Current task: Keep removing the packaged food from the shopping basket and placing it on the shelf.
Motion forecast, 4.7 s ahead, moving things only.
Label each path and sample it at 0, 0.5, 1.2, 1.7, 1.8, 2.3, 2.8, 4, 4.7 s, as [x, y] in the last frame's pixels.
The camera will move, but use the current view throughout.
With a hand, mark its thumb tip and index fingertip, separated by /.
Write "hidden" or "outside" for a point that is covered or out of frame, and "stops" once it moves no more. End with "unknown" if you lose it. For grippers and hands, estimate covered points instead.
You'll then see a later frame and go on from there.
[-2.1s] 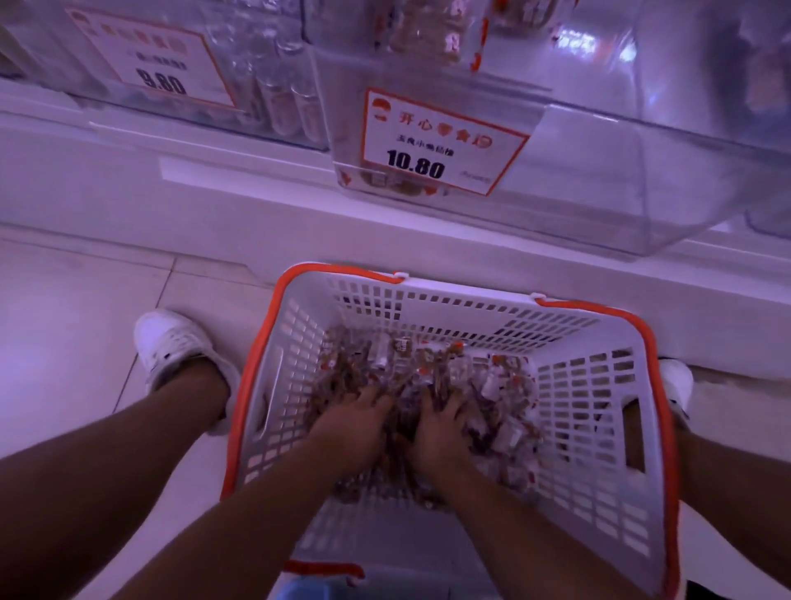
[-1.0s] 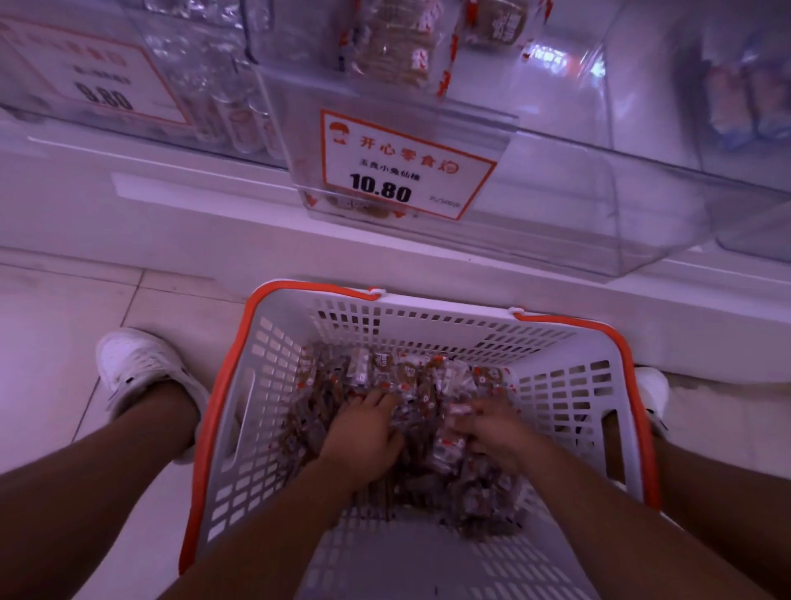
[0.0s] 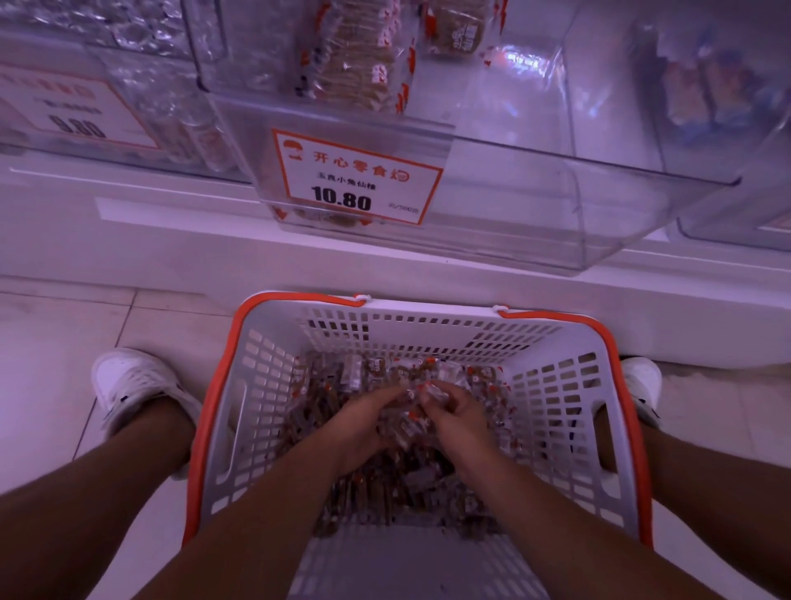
first bunch of clear-wrapped brown snacks: [409, 417] [410, 383] [443, 350] [439, 329] [442, 315] [457, 330] [449, 320] [445, 19] [441, 31]
left hand: [413, 394]/[421, 394] [390, 388]/[398, 352] [403, 293]/[401, 253] [428, 268]/[429, 267] [409, 269]/[414, 258] [444, 291]/[444, 246] [410, 259]/[404, 194] outside [219, 19]/outside
right hand: [419, 391]/[422, 384] [431, 356]/[429, 356] [482, 341]/[495, 281] [465, 367]/[458, 334] [488, 331]/[488, 291] [457, 323]/[401, 295] [455, 332]/[385, 286] [413, 61]/outside [432, 73]/outside

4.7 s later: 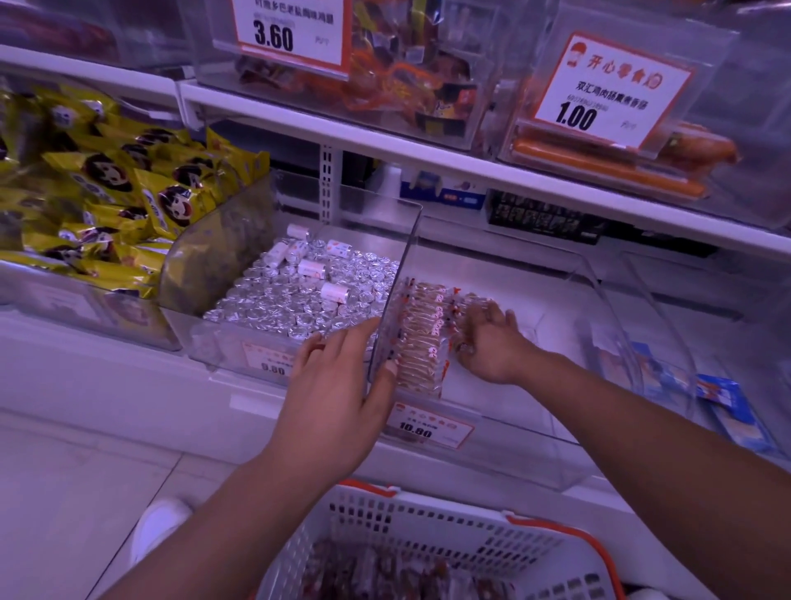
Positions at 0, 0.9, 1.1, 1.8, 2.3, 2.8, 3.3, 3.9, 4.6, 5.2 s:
first bunch of clear-wrapped brown snacks: [466, 324] [473, 341] stops
second bunch of clear-wrapped brown snacks: hidden hidden hidden outside [486, 597] [507, 589] [499, 540] [480, 554] [488, 546] [478, 530]
left hand: [386, 358]/[381, 314] outside/[333, 593] outside/[342, 591] outside outside/[497, 576] [482, 598]/[479, 562] [432, 553]/[439, 488] [472, 511]/[465, 493] [521, 552]/[475, 511] [499, 531]/[458, 496]
right hand: [460, 344]/[470, 306] outside outside outside [477, 546]/[460, 529] [512, 548]/[500, 527] [517, 535]/[508, 504] [470, 590]/[456, 580] [492, 533]/[506, 522] [493, 541]/[493, 495]

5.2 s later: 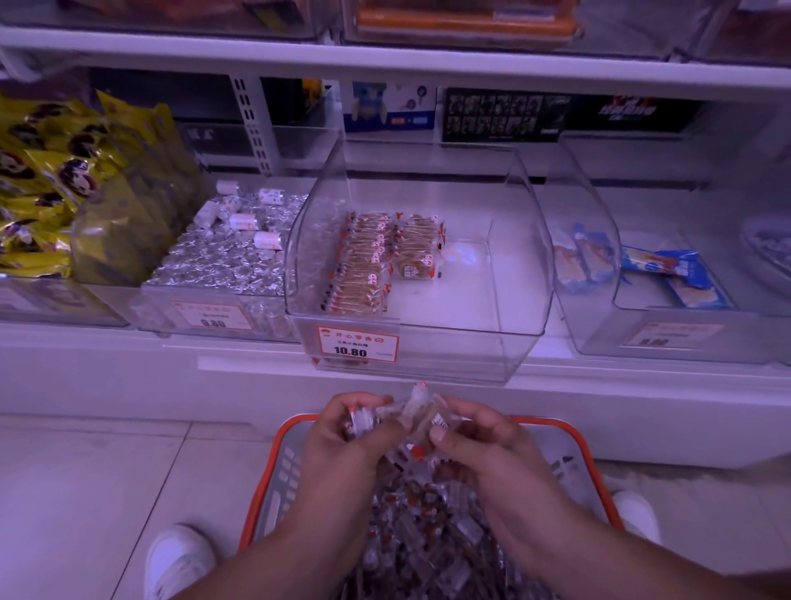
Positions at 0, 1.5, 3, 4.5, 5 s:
second bunch of clear-wrapped brown snacks: [412, 427] [405, 418] [396, 416] [412, 274] [413, 273]
left hand: [419, 422]/[389, 401] [372, 381]/[436, 390] [383, 356]/[420, 380] [321, 284]/[281, 219] [327, 293]/[274, 218]
right hand: [429, 435]/[432, 397] [381, 445]/[426, 357] [388, 462]/[434, 354] [415, 304]/[425, 237] [402, 307]/[411, 241]

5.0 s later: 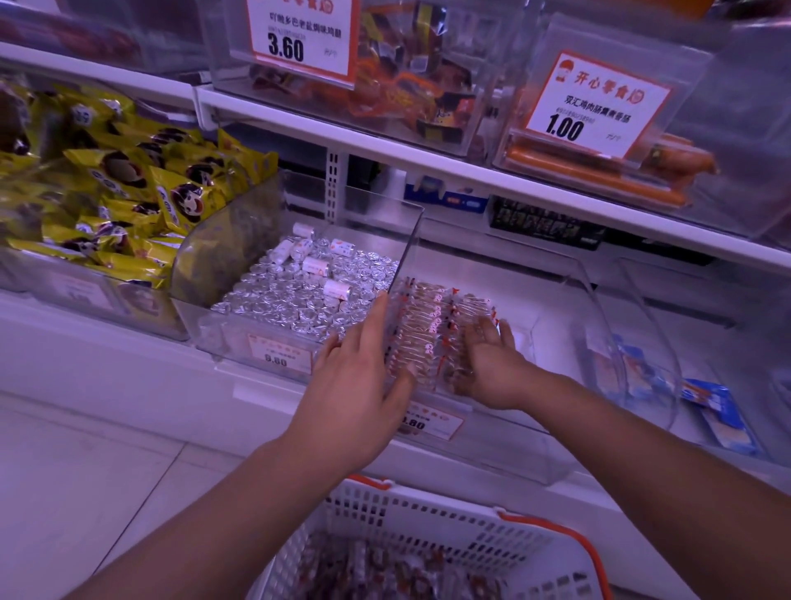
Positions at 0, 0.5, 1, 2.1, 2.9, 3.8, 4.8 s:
third bunch of clear-wrapped brown snacks: hidden hidden hidden hidden [481, 585] [504, 522] [464, 496]
left hand: [411, 363]/[378, 284] [440, 470]/[473, 435] outside/[378, 576] [399, 593]/[402, 570] [441, 583]/[441, 580] [507, 516]/[518, 526] [473, 467]/[463, 458]
right hand: [448, 380]/[466, 318] [525, 518]/[499, 505] outside/[445, 570] outside [490, 587]/[487, 581] [524, 510]/[527, 496] [508, 551]/[500, 528]

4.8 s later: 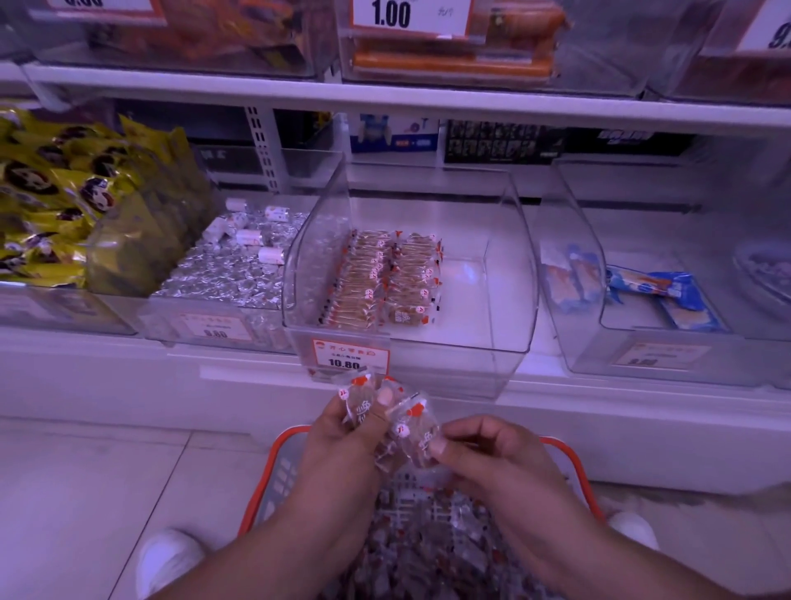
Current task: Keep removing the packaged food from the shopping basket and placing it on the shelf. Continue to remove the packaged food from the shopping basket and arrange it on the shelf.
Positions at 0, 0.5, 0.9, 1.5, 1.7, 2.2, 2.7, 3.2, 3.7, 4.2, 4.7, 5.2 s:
third bunch of clear-wrapped brown snacks: [393, 421] [416, 429] [387, 329] [406, 311] [408, 312] [409, 313] [406, 312] [409, 322] stops
fourth bunch of clear-wrapped brown snacks: hidden hidden hidden hidden hidden hidden hidden hidden hidden hidden [427, 575] [409, 477]
left hand: [394, 392]/[396, 388] [394, 402]/[434, 403] [312, 309]/[388, 334] [305, 296]/[291, 266] [304, 299]/[292, 270] [312, 300]/[295, 273] [314, 308]/[294, 272] [288, 329]/[281, 275] [348, 590]/[360, 547] [418, 582]/[432, 554] [413, 554]/[413, 524] [395, 443]/[402, 453]
right hand: [430, 460]/[434, 443] [411, 448]/[389, 419] [401, 351]/[395, 308] [408, 335]/[402, 307] [408, 337]/[394, 295] [405, 333]/[403, 299] [399, 338]/[404, 291] [437, 263]/[424, 241] [456, 556]/[462, 510] [461, 592]/[458, 562] [437, 589]/[442, 579] [414, 485]/[405, 476]

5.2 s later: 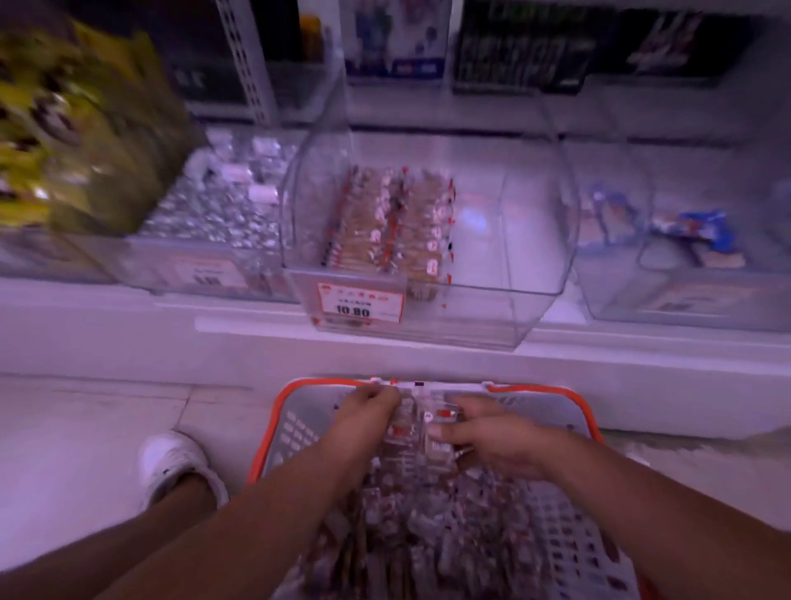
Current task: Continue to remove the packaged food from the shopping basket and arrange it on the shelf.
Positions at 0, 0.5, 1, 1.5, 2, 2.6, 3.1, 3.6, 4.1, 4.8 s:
fourth bunch of clear-wrapped brown snacks: [420, 427] [428, 394] [413, 369] [446, 236] [420, 281] [423, 295] [418, 298] [421, 293] [412, 294] [406, 315]
left hand: [404, 394]/[412, 404] [404, 355]/[422, 342] [373, 311]/[403, 315] [314, 214]/[348, 210] [281, 214]/[274, 187] [281, 219]/[278, 196] [295, 222]/[282, 198] [305, 244]/[288, 204] [309, 251]/[286, 200] [340, 292]/[320, 217]
right hand: [426, 435]/[416, 426] [421, 427]/[419, 376] [407, 357]/[395, 338] [446, 269]/[432, 218] [417, 316]/[418, 275] [417, 301]/[408, 283] [411, 307]/[397, 266] [432, 246]/[431, 259] [401, 223]/[389, 240] [474, 223]/[458, 213]

